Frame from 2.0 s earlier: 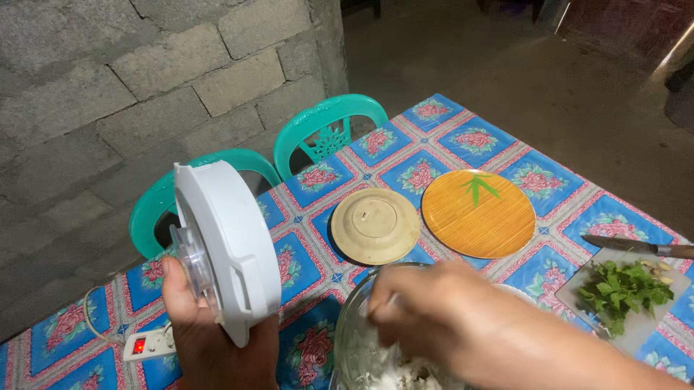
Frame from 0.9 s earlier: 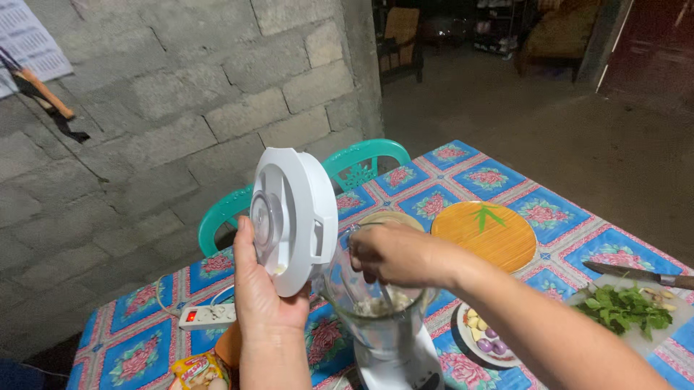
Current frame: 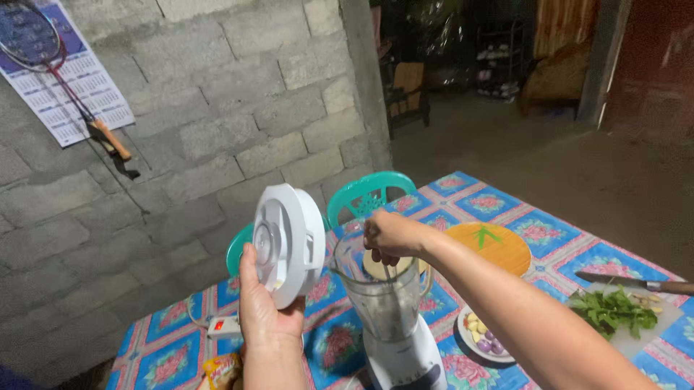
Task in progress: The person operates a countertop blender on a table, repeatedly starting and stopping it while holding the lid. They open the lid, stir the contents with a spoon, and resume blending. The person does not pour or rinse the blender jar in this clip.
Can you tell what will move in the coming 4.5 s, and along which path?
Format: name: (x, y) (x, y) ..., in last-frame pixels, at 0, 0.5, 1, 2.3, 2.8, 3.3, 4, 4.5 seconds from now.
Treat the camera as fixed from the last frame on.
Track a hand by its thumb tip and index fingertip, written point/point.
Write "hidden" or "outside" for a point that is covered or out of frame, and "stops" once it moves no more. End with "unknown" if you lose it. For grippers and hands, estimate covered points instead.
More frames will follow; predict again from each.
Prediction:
white blender lid: (286, 245) (295, 234) (313, 226) (365, 226) (332, 214) (322, 225) (334, 235) (373, 241)
long white plastic spatula: (387, 275) (380, 270) (392, 254) hidden (378, 256) (389, 234) (459, 172) (452, 157)
left hand: (246, 248)/(266, 238) (258, 233)/(276, 228) (282, 222)/(293, 218) (344, 203)/(350, 209) (304, 202)/(313, 200) (293, 213)/(301, 210) (313, 216)/(317, 217) (360, 223)/(351, 228)
right hand: (366, 241)/(370, 247) (367, 232)/(371, 242) (378, 231)/(372, 226) (400, 229)/(384, 222) (376, 242)/(367, 233) (380, 214)/(382, 210) (500, 151)/(503, 142) (505, 144)/(501, 145)

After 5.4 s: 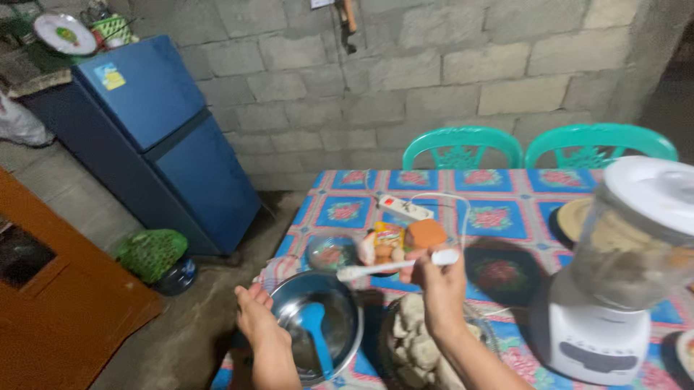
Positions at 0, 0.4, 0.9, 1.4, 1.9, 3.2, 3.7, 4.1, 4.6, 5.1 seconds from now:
long white plastic spatula: (397, 265) (349, 339) hidden hidden hidden hidden hidden hidden hidden hidden
left hand: (238, 291)/(259, 286) (261, 288)/(280, 288) (485, 155)/(467, 143) (565, 168)/(541, 155) (578, 186)/(535, 155) (573, 191)/(536, 159) stops
right hand: (425, 256)/(431, 251) (367, 333)/(373, 324) (490, 335)/(528, 312) (505, 337)/(563, 304) (494, 334)/(554, 306) (494, 337)/(556, 309) (492, 337)/(555, 310) (491, 333)/(554, 307) (494, 337)/(556, 311) (494, 339)/(557, 313)

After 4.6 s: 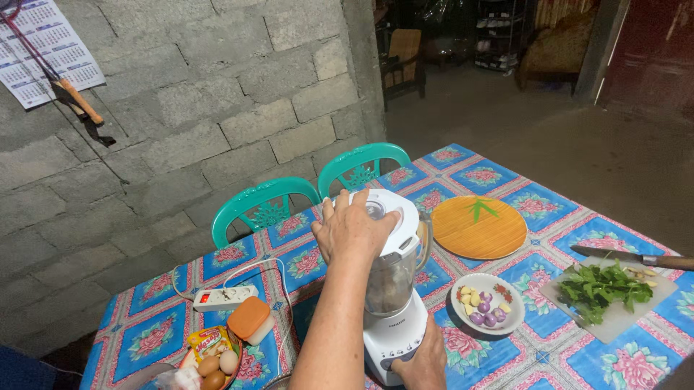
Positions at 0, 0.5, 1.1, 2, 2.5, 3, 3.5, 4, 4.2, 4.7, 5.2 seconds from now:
left hand: (399, 219)/(365, 191) (399, 219)/(366, 191) (400, 220)/(366, 192) (399, 220)/(365, 192) (400, 221)/(364, 192) (399, 221)/(364, 192) (399, 221)/(364, 192) (403, 220)/(368, 190) (400, 220)/(366, 191) (291, 244)/(294, 240) (321, 257)/(338, 245)
right hand: (393, 364)/(435, 314) (394, 365)/(436, 315) (394, 366)/(436, 316) (394, 366)/(435, 314) (394, 366)/(434, 315) (393, 366)/(434, 315) (395, 365)/(433, 314) (388, 366)/(439, 317) (387, 370)/(436, 320) (438, 270)/(456, 251) (417, 237)/(411, 236)

